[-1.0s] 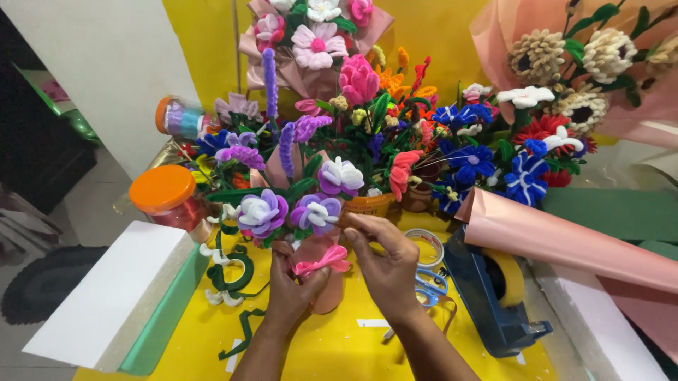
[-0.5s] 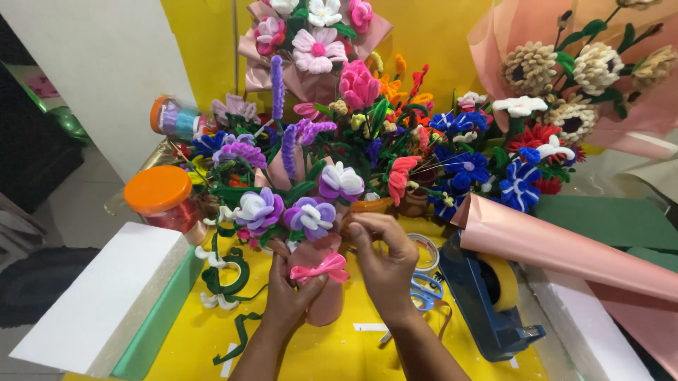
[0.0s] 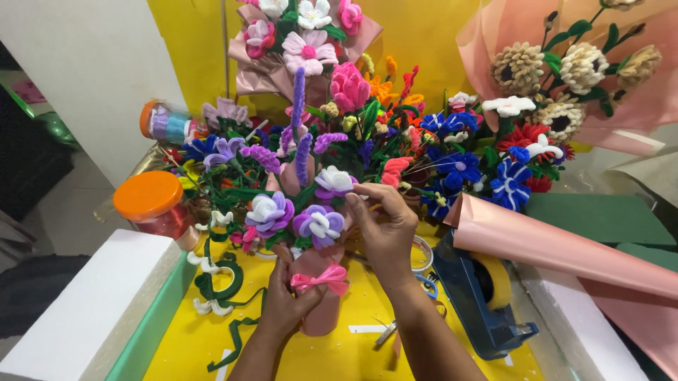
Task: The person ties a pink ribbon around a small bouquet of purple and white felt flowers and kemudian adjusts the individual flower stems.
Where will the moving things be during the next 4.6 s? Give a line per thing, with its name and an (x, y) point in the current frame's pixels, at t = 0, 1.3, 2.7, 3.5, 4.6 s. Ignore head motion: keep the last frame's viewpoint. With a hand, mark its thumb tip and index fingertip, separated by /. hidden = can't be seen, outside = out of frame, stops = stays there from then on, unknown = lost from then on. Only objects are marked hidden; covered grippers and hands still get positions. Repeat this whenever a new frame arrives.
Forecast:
small purple and white flower bouquet with pink wrap and bow: (305, 217) (291, 221) (337, 205) (329, 207) (320, 209)
left hand: (324, 283)/(308, 259) (312, 278)/(294, 259) (341, 269)/(331, 243) (335, 268)/(306, 225) (332, 265)/(317, 251)
right hand: (349, 198)/(352, 186) (354, 254)/(354, 245) (355, 255)/(353, 252) (351, 243)/(346, 218) (343, 259)/(339, 242)

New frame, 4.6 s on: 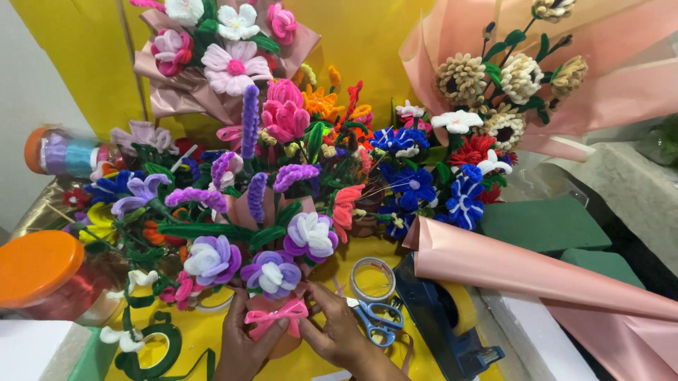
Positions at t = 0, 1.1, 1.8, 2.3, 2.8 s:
small purple and white flower bouquet with pink wrap and bow: (265, 254) (247, 258) (250, 256) (264, 248) (279, 250)
left hand: (285, 316)/(266, 300) (277, 318)/(259, 285) (281, 319)/(262, 293) (276, 314)/(254, 312) (284, 317)/(258, 310)
right hand: (295, 316)/(290, 295) (298, 305)/(300, 275) (321, 305)/(315, 278) (372, 116)/(361, 127) (362, 97)/(359, 114)

